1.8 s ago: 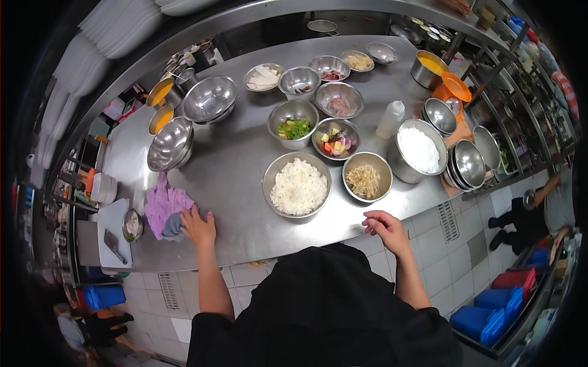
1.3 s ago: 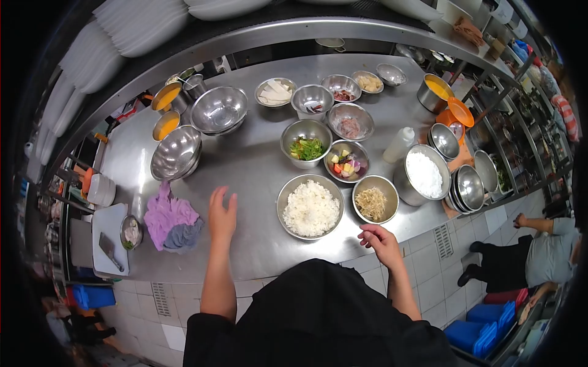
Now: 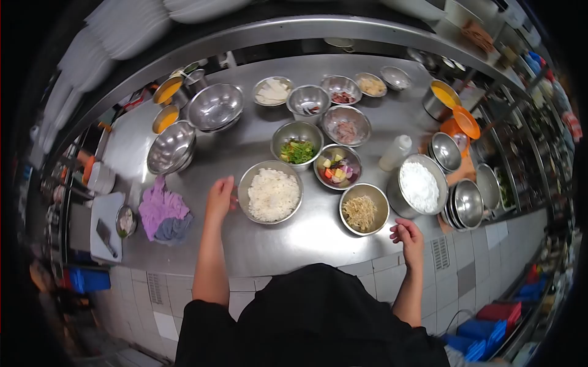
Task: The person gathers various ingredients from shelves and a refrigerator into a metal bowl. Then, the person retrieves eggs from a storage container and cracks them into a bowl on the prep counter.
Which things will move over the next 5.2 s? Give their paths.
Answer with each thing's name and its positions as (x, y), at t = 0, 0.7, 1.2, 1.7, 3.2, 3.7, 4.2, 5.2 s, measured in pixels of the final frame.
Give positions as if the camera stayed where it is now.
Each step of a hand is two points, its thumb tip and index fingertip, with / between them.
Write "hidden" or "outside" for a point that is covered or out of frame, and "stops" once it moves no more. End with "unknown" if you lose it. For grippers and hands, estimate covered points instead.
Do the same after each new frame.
steel bowl of rice: (270, 193) (270, 193) (270, 193) (262, 204) (254, 197) stops
stack of large steel mixing bowls: (216, 108) (206, 103) (189, 108) stops
large steel mixing bowl: (172, 148) (172, 148) (172, 148) (172, 148) (158, 159) (178, 157) (399, 89) (412, 107)
left hand: (231, 176)/(233, 181) (206, 117)/(204, 114) (219, 151)/(227, 154) (238, 208)/(240, 200) (158, 176)/(162, 178) (149, 177)/(150, 175) (377, 94)/(378, 98) (311, 127)/(305, 126)
right hand: (401, 224)/(396, 219) (396, 243)/(393, 239) (374, 231)/(370, 227) (342, 232)/(336, 227) (347, 233)/(342, 230) (357, 233)/(352, 228) (420, 245)/(416, 241) (397, 218)/(394, 216)

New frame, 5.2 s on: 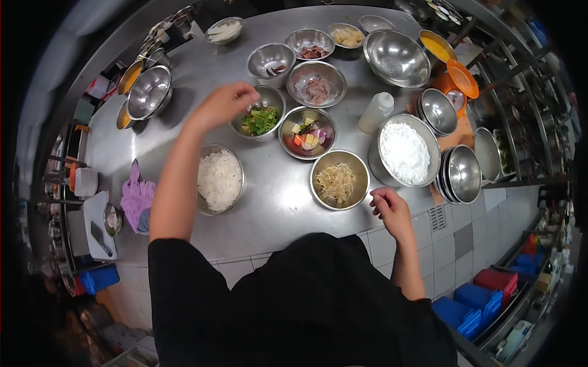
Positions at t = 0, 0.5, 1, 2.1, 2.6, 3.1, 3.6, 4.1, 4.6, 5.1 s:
steel bowl of bean sprouts: (339, 180) (336, 198) (214, 103) (221, 59) stops
white plate: hidden hidden hidden hidden hidden hidden (163, 148) (186, 104) stops
left hand: (258, 95)/(254, 94) (290, 198)/(286, 176) (178, 112)/(183, 106) unknown
right hand: (375, 194)/(372, 191) (357, 210)/(357, 214) (312, 200)/(309, 197) (323, 196)/(322, 196) unknown

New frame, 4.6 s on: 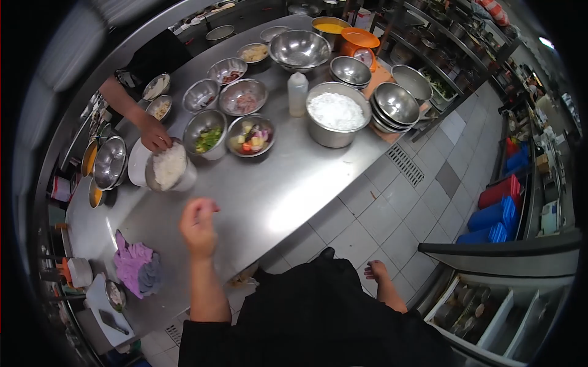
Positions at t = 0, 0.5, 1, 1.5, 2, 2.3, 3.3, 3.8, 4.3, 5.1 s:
small steel bowl: (350, 71) (350, 71) (353, 69) (386, 44) (431, 49) (442, 36) (429, 14) (424, 9) (426, 14) (433, 21)
orange and red pepper pieces: hidden hidden hidden hidden hidden hidden outside (425, 1) (429, 11) (437, 22)
left hand: (204, 199)/(207, 199) (359, 64)/(352, 62) (338, 57)/(332, 54) (373, 43)/(375, 40) (419, 38)/(420, 40) (433, 25)/(432, 25) (423, 5)/(421, 5) outside (422, 4)/(417, 1) (431, 12)/(428, 9)
right hand: (368, 260)/(368, 261) (412, 199)/(409, 200) (425, 244)/(423, 247) (453, 160)/(452, 163) (449, 60)/(446, 60) (452, 14)/(450, 12) outside outside (438, 4)/(435, 2) (488, 36)/(488, 37)

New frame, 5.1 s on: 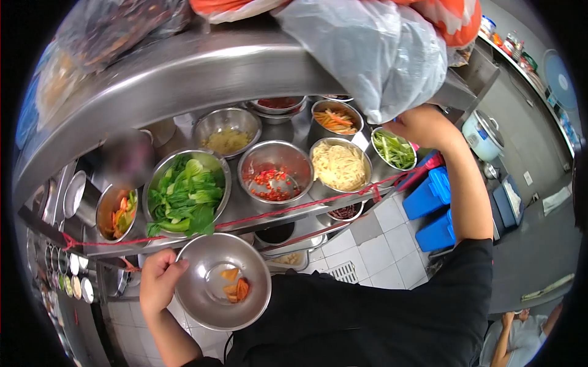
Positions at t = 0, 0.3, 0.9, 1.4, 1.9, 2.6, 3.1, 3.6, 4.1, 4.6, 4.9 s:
small steel bowl: (222, 282) (238, 279) (316, 262) (327, 258) (350, 259) (363, 249) (382, 281) (385, 303) (425, 324) (440, 347) (444, 364)
orange and red pepper pieces: (235, 285) (251, 284) (318, 271) (333, 269) (355, 270) (367, 257) (385, 287) hidden hidden hidden hidden
pale yellow vegetable strips: hidden hidden (350, 160) (322, 265) (345, 264) (357, 252) (381, 283) hidden hidden hidden hidden
green vegetable strips: hidden hidden hidden hidden (390, 149) (426, 174) (379, 277) (386, 302) (425, 323) (438, 348) (442, 365)
left hand: (183, 261)/(168, 270) (201, 257)/(187, 266) (290, 234)/(273, 239) (302, 230)/(285, 236) (328, 231)/(309, 235) (343, 225)/(327, 227) (385, 257)/(380, 254) (398, 289)/(402, 289) (434, 312)/(435, 314) (446, 338)/(445, 339) (456, 358)/(452, 357)
right hand: (386, 123)/(382, 119) (359, 166)/(351, 154) (352, 159)/(346, 150) (366, 237)/(348, 223) (396, 145)/(389, 140) (433, 178)/(430, 166) (415, 265)/(416, 259) (452, 289)/(451, 288) (438, 337)/(430, 340) (441, 359)/(438, 360) outside

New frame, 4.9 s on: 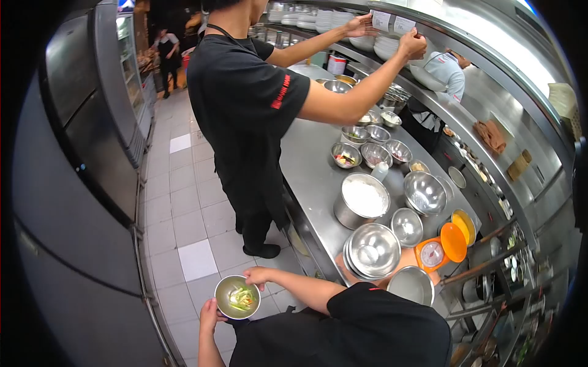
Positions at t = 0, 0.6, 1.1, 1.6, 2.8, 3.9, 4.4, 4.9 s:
small steel bowl: (237, 297) (185, 228) (163, 188) (130, 158) (117, 157) (114, 147) (115, 144) (108, 143)
green vegetable strips: (241, 298) (184, 232) (162, 191) (129, 160) (118, 157) (115, 147) (116, 144) (109, 142)
steel refrigerator door: (103, 156) (103, 156) (103, 156) (89, 135) (111, 99) (160, 131) stops
left hand: (214, 298)/(216, 298) (115, 208)/(118, 211) (86, 155)/(81, 160) (78, 141)/(72, 144) (119, 113)/(119, 112) (65, 135)/(62, 137) (61, 143)/(59, 145) (61, 146)/(59, 148)
right hand: (247, 282)/(247, 280) (199, 228)/(202, 230) (171, 186)/(172, 187) (137, 154)/(139, 155) (122, 149)/(124, 151) (119, 141)/(121, 141) (121, 138)/(122, 138) (114, 137)/(115, 138)

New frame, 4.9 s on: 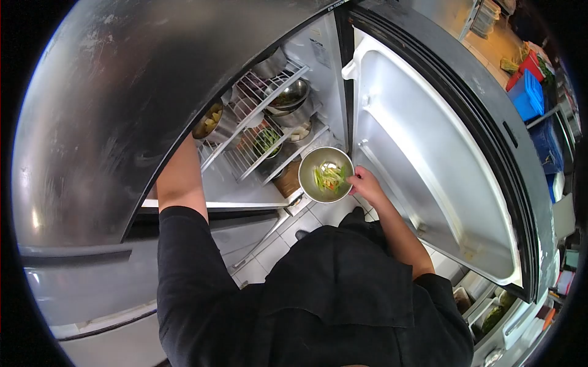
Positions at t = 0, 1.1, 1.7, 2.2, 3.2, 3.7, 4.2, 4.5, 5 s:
small steel bowl: (326, 174) (311, 157) (338, 180) (316, 202) (310, 198) (308, 196) stops
green vegetable strips: (328, 178) (307, 161) (337, 183) (314, 205) (307, 201) (306, 199) stops
orange carrot slices: hidden (326, 163) (352, 182) (326, 202) (315, 196) (314, 192) (310, 189) stops
handful of small mushrooms: hidden hidden hidden hidden hidden hidden (295, 177) (303, 197) (302, 199)
left hand: (177, 85)/(172, 86) (267, 112)/(262, 114) (244, 120)/(245, 123) (302, 198)/(301, 195) (298, 199)/(298, 196) (297, 200)/(297, 196) stops
right hand: (348, 176)/(351, 178) (335, 158)/(338, 160) (358, 178)/(361, 180) (329, 195)/(331, 196) (280, 147)/(281, 144) (281, 148)/(283, 145) (290, 177)/(292, 176) (274, 170)/(271, 168) (268, 183)/(266, 174)

